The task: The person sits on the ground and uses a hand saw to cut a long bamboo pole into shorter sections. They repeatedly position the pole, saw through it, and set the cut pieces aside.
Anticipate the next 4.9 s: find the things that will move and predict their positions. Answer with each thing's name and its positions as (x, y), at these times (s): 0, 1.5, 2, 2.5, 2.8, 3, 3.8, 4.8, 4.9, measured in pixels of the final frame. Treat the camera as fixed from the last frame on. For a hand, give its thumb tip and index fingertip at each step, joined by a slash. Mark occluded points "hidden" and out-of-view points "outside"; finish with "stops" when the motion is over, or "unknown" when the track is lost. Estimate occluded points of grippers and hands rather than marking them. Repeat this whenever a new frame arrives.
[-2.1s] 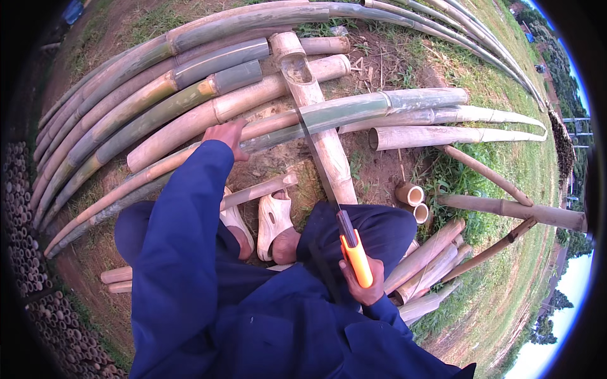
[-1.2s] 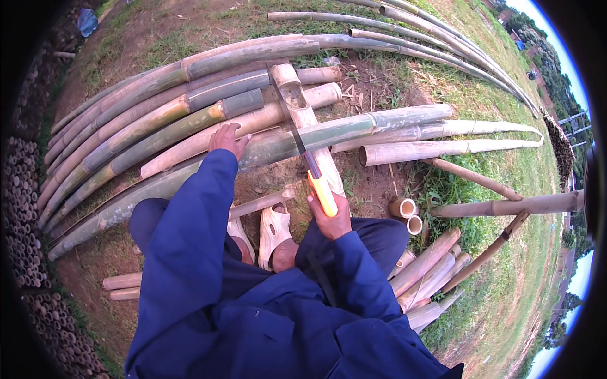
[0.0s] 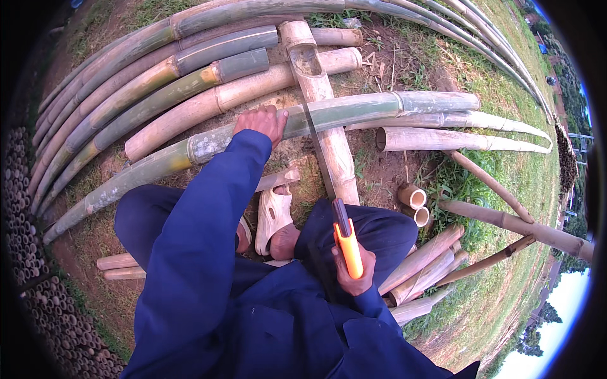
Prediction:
hand saw with orange handle: (331, 189) (343, 217) (333, 185) (326, 169) (327, 164) (320, 140) (315, 143) (319, 142) (325, 159)
left hand: (284, 113)/(267, 116) (280, 108)/(267, 115) (279, 113)/(267, 115) (274, 108)/(265, 113) (276, 108)/(266, 118) (278, 108)/(268, 114) (281, 118)/(267, 110) (273, 105)/(261, 118) (271, 107)/(260, 119)
right hand: (334, 248)/(338, 231) (346, 282)/(351, 264) (338, 251)/(341, 236) (330, 233)/(334, 221) (333, 226)/(336, 223) (326, 203)/(330, 199) (317, 206)/(322, 194) (324, 205)/(326, 197) (330, 227)/(332, 216)

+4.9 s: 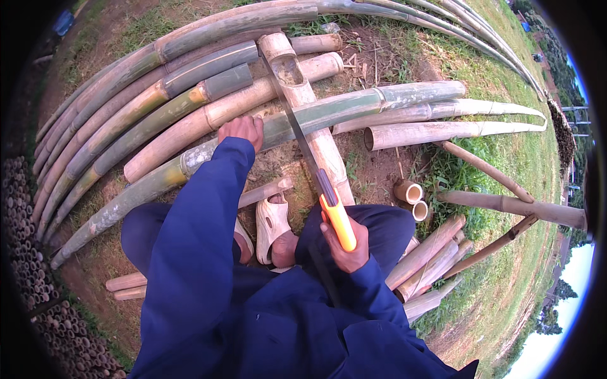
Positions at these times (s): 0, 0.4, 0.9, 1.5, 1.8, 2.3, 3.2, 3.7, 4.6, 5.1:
hand saw with orange handle: (313, 165) (305, 144) (308, 155) (305, 144) (306, 146) (337, 217) (307, 151) (307, 147) (308, 150) (314, 171)
right hand: (325, 230)/(327, 220) (316, 203)/(321, 202) (322, 214)/(325, 209) (315, 201)/(319, 198) (316, 203)/(317, 193) (347, 278)/(349, 260) (320, 213)/(323, 206) (319, 209)/(321, 199) (320, 208)/(323, 206) (330, 230)/(331, 227)

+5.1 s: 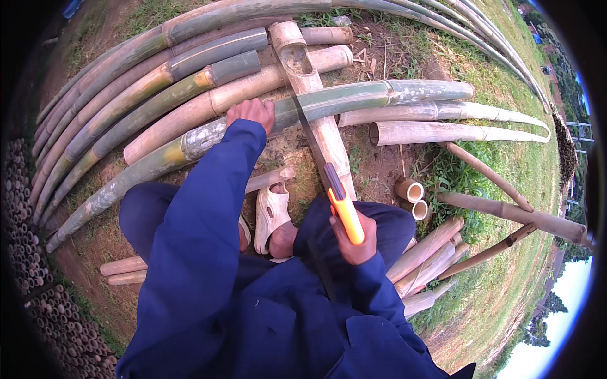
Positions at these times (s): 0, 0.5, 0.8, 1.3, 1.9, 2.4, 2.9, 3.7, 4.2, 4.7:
hand saw with orange handle: (320, 159) (311, 132) (311, 136) (319, 145) (322, 138) (319, 140) (317, 144) (312, 136) stops
left hand: (267, 105)/(257, 120) (261, 84)/(252, 88) (213, 71)/(205, 71) (213, 104)/(207, 101) (213, 106)/(206, 102) (210, 106)/(201, 105) (208, 106)/(202, 105) (205, 110)/(200, 106) (201, 111)/(195, 109) (194, 113)/(190, 112)
right hand: (332, 221)/(333, 218) (311, 185)/(317, 177) (311, 190)/(319, 180) (318, 192)/(326, 183) (323, 190)/(327, 173) (323, 187)/(325, 173) (319, 190)/(325, 175) (317, 190)/(321, 177) (320, 190)/(322, 172) (320, 189)/(323, 172)

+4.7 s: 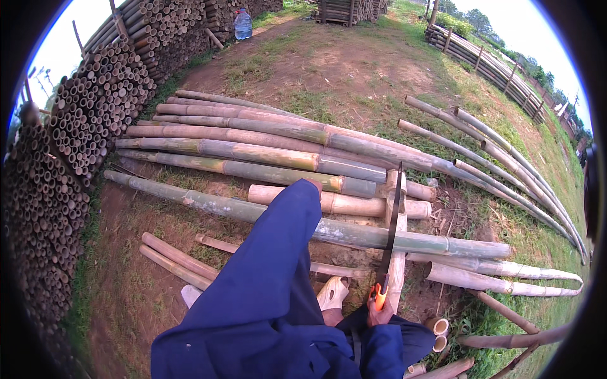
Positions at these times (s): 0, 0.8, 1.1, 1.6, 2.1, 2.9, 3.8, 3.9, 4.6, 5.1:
left hand: (319, 201)/(314, 198) (329, 205)/(329, 200) (330, 205)/(330, 198) (329, 204)/(329, 198) (333, 205)/(329, 200) (328, 205)/(324, 200) (327, 205)/(323, 199) (333, 204)/(329, 198) (306, 233)/(298, 215) outside/(504, 358)

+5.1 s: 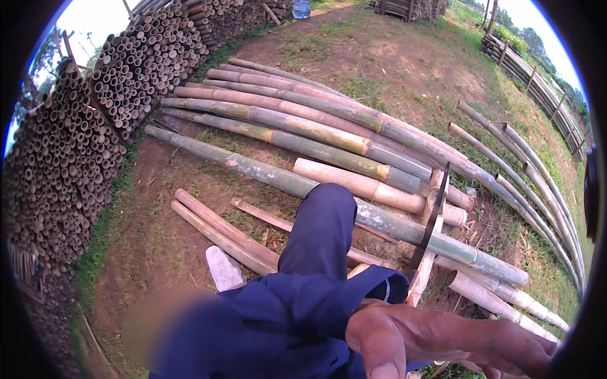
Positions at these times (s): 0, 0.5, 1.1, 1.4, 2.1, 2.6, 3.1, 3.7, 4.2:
hand saw with orange handle: (417, 257) (417, 258) (419, 256) (418, 257) (418, 258) (412, 261) stops

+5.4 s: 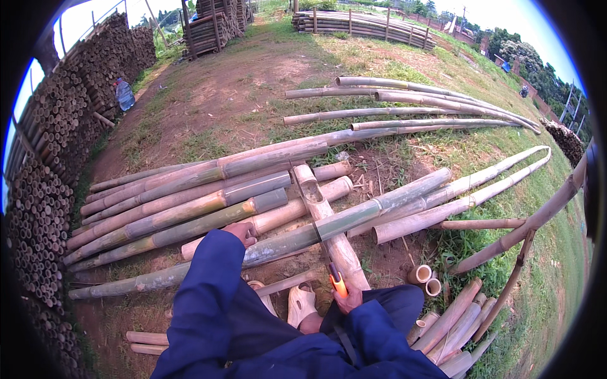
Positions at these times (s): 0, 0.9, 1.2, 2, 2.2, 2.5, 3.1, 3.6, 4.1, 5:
hand saw with orange handle: (328, 258) (328, 255) (326, 248) (327, 249) (328, 250) (326, 250) (328, 251) (332, 248) stops
left hand: (255, 241)/(250, 235) (257, 241)/(253, 233) (256, 241)/(252, 234) (258, 240)/(252, 232) (258, 240)/(253, 232) (257, 239)/(252, 232) (256, 237)/(251, 230) (234, 264)/(228, 255) (222, 290)/(200, 270) (221, 293)/(229, 295)
right hand: (331, 291)/(338, 288) (335, 290)/(340, 280) (336, 291)/(340, 283) (336, 289)/(342, 281) (335, 289)/(342, 283) (336, 289)/(341, 281) (339, 288)/(341, 281) (342, 289)/(343, 284) (344, 286)/(346, 277) (345, 285)/(348, 277)

